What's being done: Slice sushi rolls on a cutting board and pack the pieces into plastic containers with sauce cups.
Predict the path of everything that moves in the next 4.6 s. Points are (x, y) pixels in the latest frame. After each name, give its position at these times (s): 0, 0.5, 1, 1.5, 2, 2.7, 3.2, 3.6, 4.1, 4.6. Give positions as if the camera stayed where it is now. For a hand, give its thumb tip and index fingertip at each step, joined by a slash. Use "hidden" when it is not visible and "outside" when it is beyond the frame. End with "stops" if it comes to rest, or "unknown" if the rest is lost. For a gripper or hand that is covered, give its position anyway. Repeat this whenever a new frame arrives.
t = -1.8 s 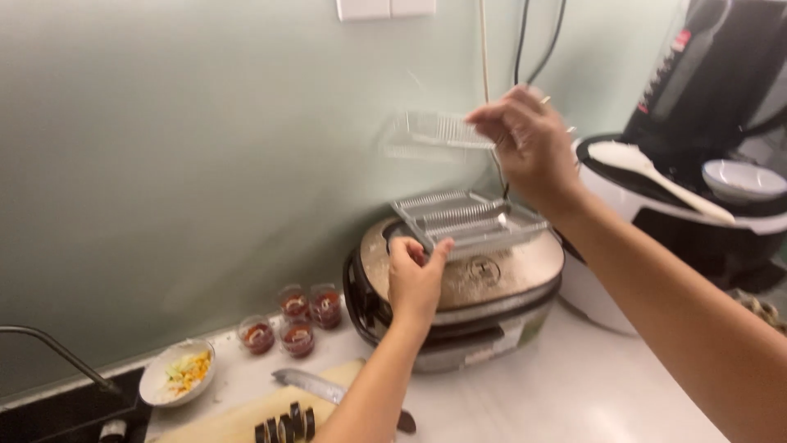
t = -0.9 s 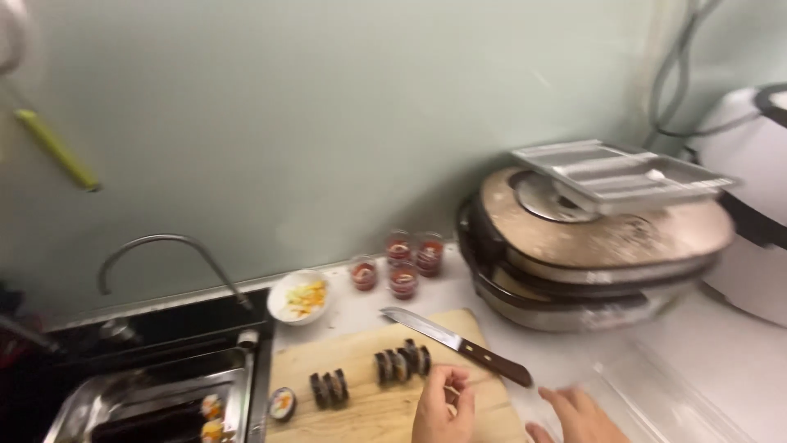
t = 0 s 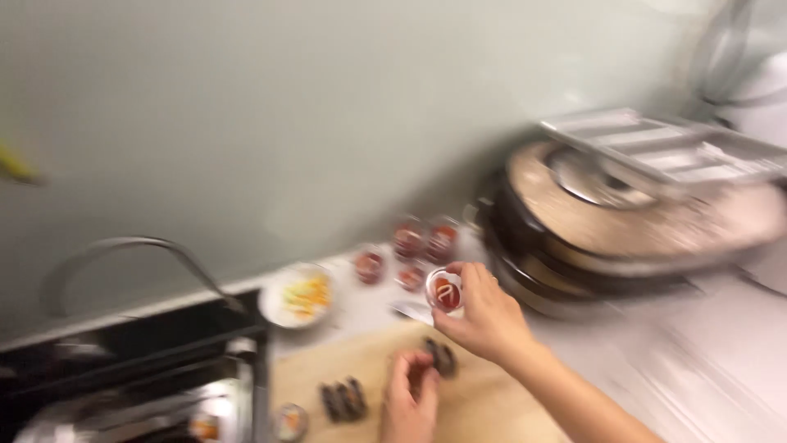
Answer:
clear plastic clamshell container: (682, 388) outside (698, 432) stops
small cup of red sauce: (445, 292) (648, 414) (636, 404) (625, 396) stops
sushi piece: (290, 422) (290, 422) (290, 422) (289, 427) (422, 399) (618, 424) (616, 418) (617, 417) (615, 412) (613, 407)
left hand: (433, 377)/(430, 361) outside outside/(519, 440) outside/(263, 428) (409, 429)/(405, 373) (600, 424)/(617, 394) (606, 426)/(625, 397) (603, 420)/(631, 398) (611, 429)/(620, 375) (616, 427)/(616, 373)
right hand: (440, 315)/(454, 272) outside/(653, 380) (586, 422)/(565, 360) (291, 438)/(277, 416) (422, 441)/(425, 388) outside/(656, 430) outside/(647, 432) (627, 440)/(641, 435) outside/(660, 425) (649, 439)/(661, 424)

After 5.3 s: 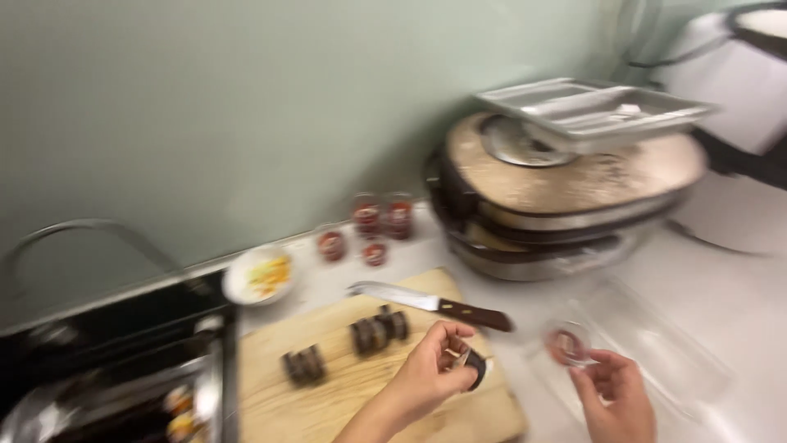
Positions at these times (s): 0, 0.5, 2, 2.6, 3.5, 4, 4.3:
wooden-handled knife: (437, 304) (433, 302) (309, 438) (318, 442) (290, 428) outside (291, 430)
sushi piece: (471, 369) (279, 435) (279, 404) (277, 407) hidden hidden hidden
left hand: (470, 373)/(472, 337) outside/(274, 397) (283, 423)/(258, 404) (283, 431)/(252, 402) (285, 417)/(263, 408) (286, 418)/(258, 405) (277, 420)/(261, 405)
right hand: (576, 377)/(595, 358) (464, 326)/(465, 305) outside outside outside outside outside

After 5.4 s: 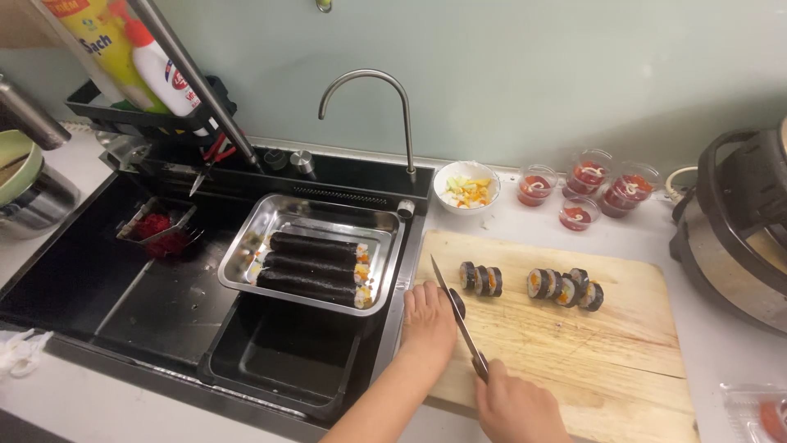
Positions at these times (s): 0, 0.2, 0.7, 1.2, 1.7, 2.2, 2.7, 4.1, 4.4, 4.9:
wooden-handled knife: (473, 351) (465, 337) (481, 363) (665, 323) (642, 316) stops
sushi piece: hidden hidden (447, 305) (436, 307) (432, 311) (429, 314) (673, 368) (749, 416) stops
sushi slice: (537, 283) (537, 283) (537, 283) (537, 283) (537, 283) (537, 283) (537, 283) (537, 283) (537, 284) (581, 298)
left hand: (443, 312)/(436, 297) (444, 311)/(435, 294) (457, 322)/(435, 292) (432, 327)/(421, 280) (427, 330)/(422, 293) (414, 317)/(419, 305) (644, 365)/(672, 345) (643, 331)/(666, 332) (497, 283)/(500, 255) (538, 301)/(547, 272)
right hand: (481, 382)/(499, 382) (471, 366)/(489, 365) (489, 392)/(510, 395) (665, 358)/(684, 367) (633, 343)/(668, 329) (435, 332)/(448, 317) (677, 398)/(697, 383) (759, 409)/(779, 395) (558, 305)/(537, 243) (576, 310)/(614, 242)

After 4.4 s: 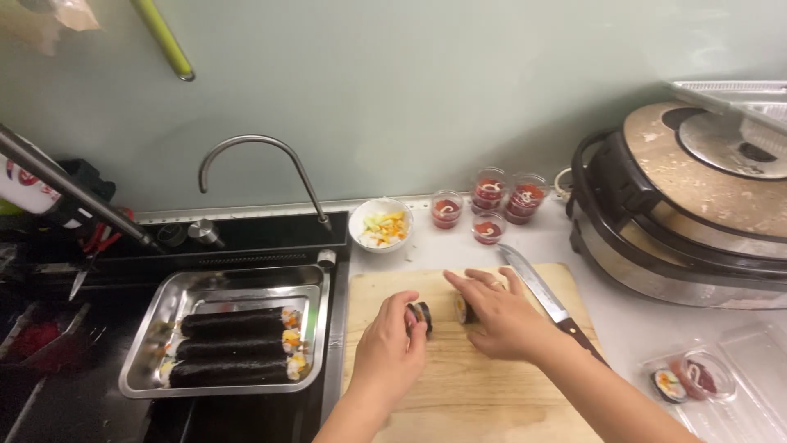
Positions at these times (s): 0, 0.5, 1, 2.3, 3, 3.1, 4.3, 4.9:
clear plastic clamshell container: (726, 388) (726, 388) outside (742, 400) stops
sushi slice: (465, 309) (502, 318) (729, 426) (722, 411) stops
sushi slice: (477, 307) (477, 307) (477, 307) (477, 307) (440, 330) (449, 341) (457, 344) (456, 344)
sushi slice: (491, 310) (491, 310) (491, 310) (491, 310) hidden hidden (473, 307) (668, 390)
left hand: (418, 328)/(416, 298) (459, 337)/(462, 305) (684, 437)/(680, 428) (654, 424)/(667, 400) (389, 359)/(394, 348) (398, 359)/(403, 346) (456, 361)/(449, 334) (635, 391)/(646, 383)
right hand: (482, 331)/(450, 275) (496, 337)/(511, 266) (720, 439)/(783, 384) (738, 406)/(770, 362) (434, 349)/(421, 287) (440, 372)/(434, 300) (496, 330)/(476, 266) (664, 416)/(719, 357)

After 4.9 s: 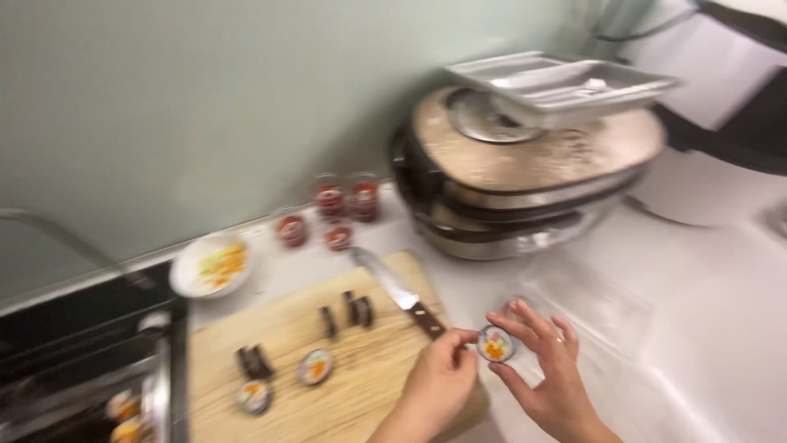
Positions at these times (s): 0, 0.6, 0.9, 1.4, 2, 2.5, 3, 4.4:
sushi slice: (496, 343) (548, 356) (543, 352) (541, 350) stops
sushi slice: (365, 311) (365, 311) (365, 311) (365, 311) (393, 342) (408, 349) (536, 361) outside
left hand: (470, 356)/(481, 343) (537, 391)/(522, 352) (545, 397)/(545, 366) (404, 366)/(412, 355) (368, 384)/(377, 366) (389, 373)/(390, 360) (513, 363)/(516, 362) (485, 335)/(487, 312)
right hand: (491, 371)/(511, 307) (551, 377)/(561, 318) (544, 368)/(560, 313) (460, 334)/(450, 290) (385, 370)/(383, 300) (418, 369)/(411, 315) (545, 381)/(555, 327) (573, 358)/(566, 339)

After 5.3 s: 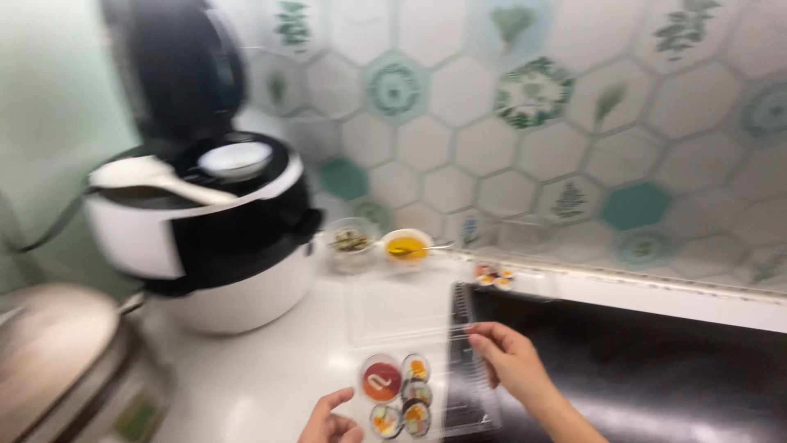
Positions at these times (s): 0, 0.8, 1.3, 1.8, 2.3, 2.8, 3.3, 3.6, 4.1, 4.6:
clear plastic clamshell container: (424, 363) (609, 293) (601, 276) hidden hidden hidden hidden hidden hidden hidden
clear plastic clamshell container: hidden hidden hidden hidden outside outside outside (39, 326) outside hidden
right hand: (475, 340)/(467, 335) (655, 284)/(648, 282) (649, 276)/(660, 272) (449, 293)/(427, 314) outside outside outside (51, 425)/(35, 420) outside outside

